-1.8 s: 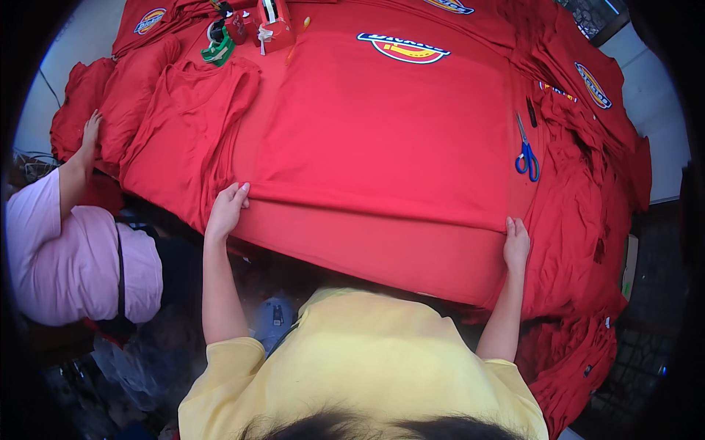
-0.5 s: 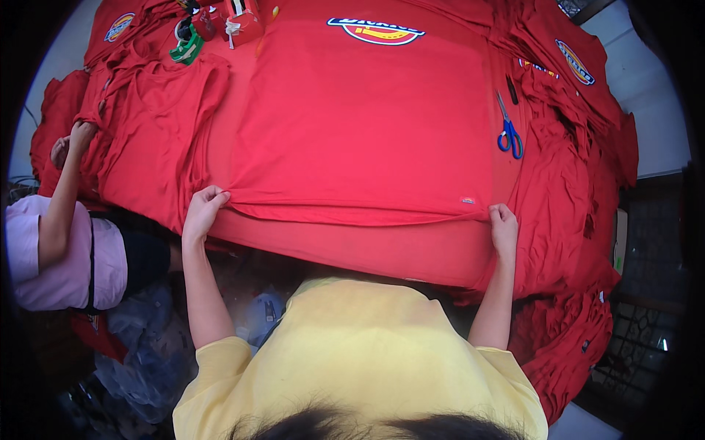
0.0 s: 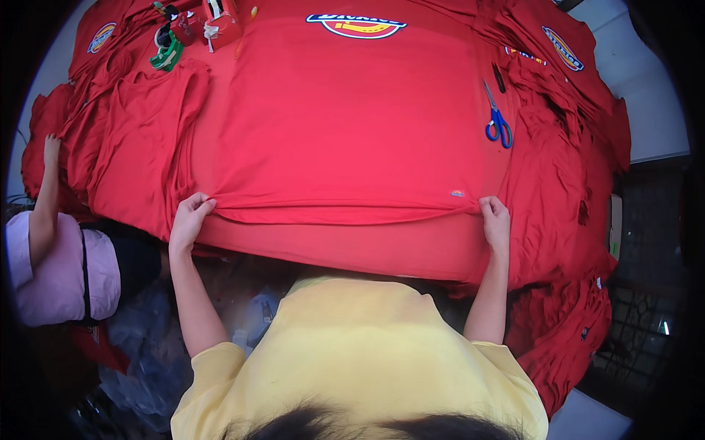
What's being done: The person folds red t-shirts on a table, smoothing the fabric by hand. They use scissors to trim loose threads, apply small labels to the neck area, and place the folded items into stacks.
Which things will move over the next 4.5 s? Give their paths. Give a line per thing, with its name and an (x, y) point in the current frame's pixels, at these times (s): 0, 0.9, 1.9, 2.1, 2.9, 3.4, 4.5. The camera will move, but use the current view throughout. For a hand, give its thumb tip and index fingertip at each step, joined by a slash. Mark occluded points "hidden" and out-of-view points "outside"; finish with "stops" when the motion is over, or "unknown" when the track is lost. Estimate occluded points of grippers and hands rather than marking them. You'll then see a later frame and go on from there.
red sleeveless Dickies shirt: (350, 104) (360, 116) (363, 126) (353, 105) (350, 131) (354, 132) (352, 152)
left hand: (213, 201)/(213, 209) (204, 221)/(211, 211) (302, 81)/(274, 55) (301, 161)/(284, 128) (249, 230)/(241, 228) (247, 240)/(240, 232) unknown
right hand: (483, 199)/(481, 205) (475, 214)/(479, 208) (455, 105)/(470, 86) (421, 161)/(439, 137) (440, 242)/(450, 236) (443, 247)/(460, 242) (400, 260)/(401, 245)

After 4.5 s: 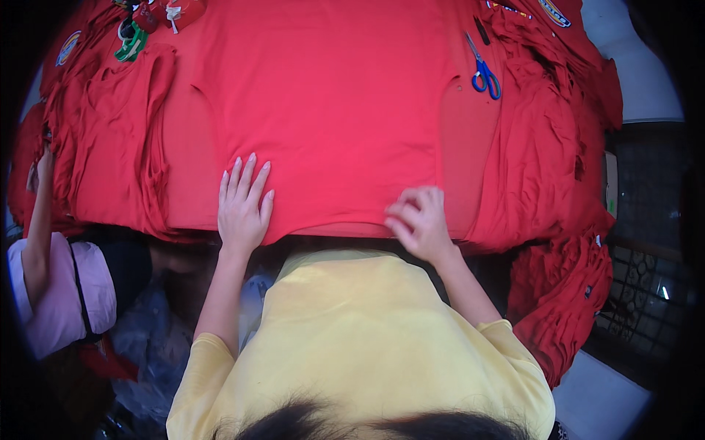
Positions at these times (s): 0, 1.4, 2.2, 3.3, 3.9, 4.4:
red sleeveless Dickies shirt: (328, 110) (329, 93) (336, 28) (316, 107) (325, 74) (228, 58)
right hand: (391, 221)/(391, 204) (462, 164)/(447, 153) (459, 63)/(460, 68) (451, 167)/(441, 176) (336, 160)/(332, 151) (553, 168)/(567, 142)

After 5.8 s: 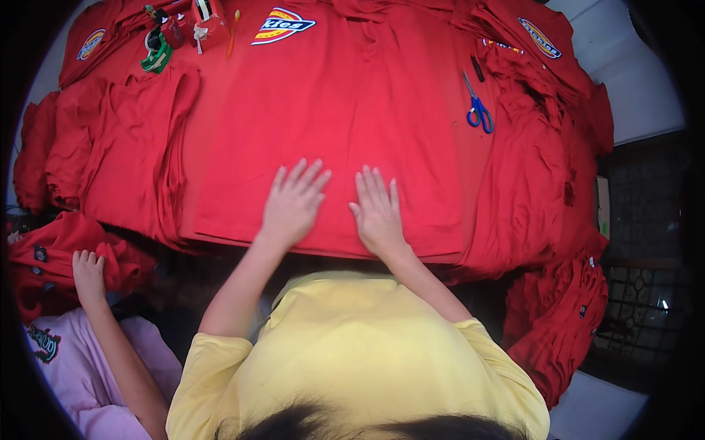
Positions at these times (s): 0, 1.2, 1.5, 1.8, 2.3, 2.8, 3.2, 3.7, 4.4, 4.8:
red sleeveless Dickies shirt: (336, 143) (341, 128) (341, 117) (345, 113) (346, 111) (343, 113) (348, 107) (344, 118) (321, 117) (325, 128)
left hand: (317, 196)/(325, 174) (332, 127)/(335, 104) (326, 110)/(327, 88) (338, 84)/(344, 66) (342, 90)/(347, 68) (337, 86)/(342, 66) (352, 53)/(353, 46) (344, 65)/(335, 68) (356, 90)/(365, 90) (358, 93)/(365, 92)
right hand: (355, 205)/(362, 176) (370, 130)/(371, 110) (378, 111)/(378, 94) (372, 93)/(372, 76) (369, 94)/(369, 74) (371, 93)/(371, 76) (370, 62)/(371, 57) (363, 46)/(360, 48) (318, 32)/(322, 31) (184, 35)/(197, 22)

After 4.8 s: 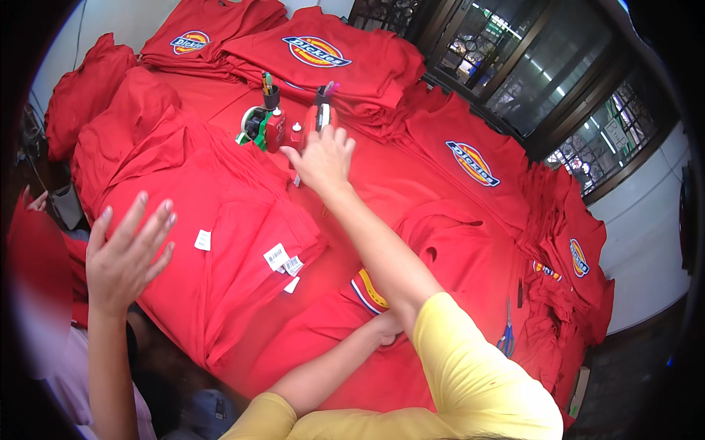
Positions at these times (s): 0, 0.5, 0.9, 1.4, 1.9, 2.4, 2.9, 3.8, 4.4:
red sleeveless Dickies shirt: (386, 330) (401, 341) (404, 344) (400, 345) (402, 338) (388, 339) (384, 340) (414, 346) (410, 372)
small squeeze bottle with white nozzle: (296, 141) (438, 237) (451, 359) (450, 354) (474, 324) (377, 165) (361, 149) (364, 158) (364, 158)
orange toothbrush: (338, 183) (338, 183) (338, 183) (338, 183) (338, 183) (338, 183) (346, 187) (353, 193) (353, 193)
left hand: (430, 316)/(432, 309) (430, 315)/(433, 310) (428, 316)/(433, 311) (428, 319)/(435, 313) (429, 318)/(434, 311) (431, 312)/(436, 312) (432, 314)/(430, 311) (439, 300)/(446, 300) (427, 320)/(438, 322)
right hand: (294, 150)/(312, 142) (454, 235)/(444, 216) (454, 346)/(450, 336) (452, 338)/(451, 332) (486, 313)/(485, 296) (374, 157)/(388, 157) (352, 155)/(371, 149) (450, 304)/(441, 313) (410, 322)/(416, 324)

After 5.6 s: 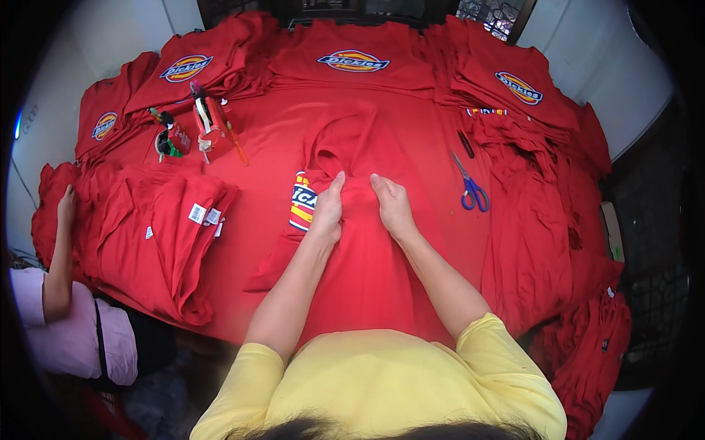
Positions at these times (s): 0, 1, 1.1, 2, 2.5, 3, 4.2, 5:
red sleeveless Dickies shirt: (358, 236) (354, 237) (354, 239) (364, 241) (349, 257) (192, 243) (318, 246) (325, 241)
left hand: (341, 174)/(356, 181) (349, 192)/(365, 186) (349, 193)/(364, 187) (340, 157)/(352, 174) (274, 262)/(247, 233) (147, 377)/(129, 375) (291, 294)/(287, 270) (297, 215)/(292, 193)
right hand: (373, 176)/(372, 195) (358, 180)/(367, 186) (357, 180)/(368, 187) (388, 169)/(392, 193) (410, 187)/(421, 180) (306, 50)/(310, 46) (370, 281)/(366, 251) (338, 208)/(334, 187)

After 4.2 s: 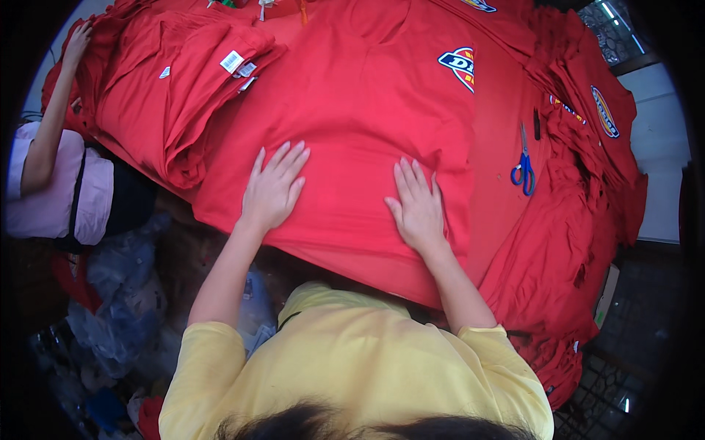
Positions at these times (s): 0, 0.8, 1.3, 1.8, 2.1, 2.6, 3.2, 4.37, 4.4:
red sleeveless Dickies shirt: (352, 143) (361, 142) (361, 120) (361, 130) (371, 124) (361, 136) (361, 133) (319, 143) (321, 147)
small squeeze bottle with white nozzle: outside outside outside outside outside outside outside (355, 53) (363, 79)
left hand: (300, 184)/(307, 156) (342, 102)/(347, 79) (344, 65)/(346, 44) (299, 161)/(302, 130) (314, 124)/(317, 94) (309, 193)/(307, 167) (330, 182)/(352, 181) (337, 186)/(350, 183) (338, 185)/(349, 182)
right hand: (390, 204)/(401, 172) (389, 114)/(394, 92) (400, 78)/(410, 58) (415, 177)/(425, 152) (419, 143)/(433, 120) (374, 225)/(385, 203) (358, 248)/(365, 244) (378, 45)/(375, 35) (382, 69)/(377, 58)

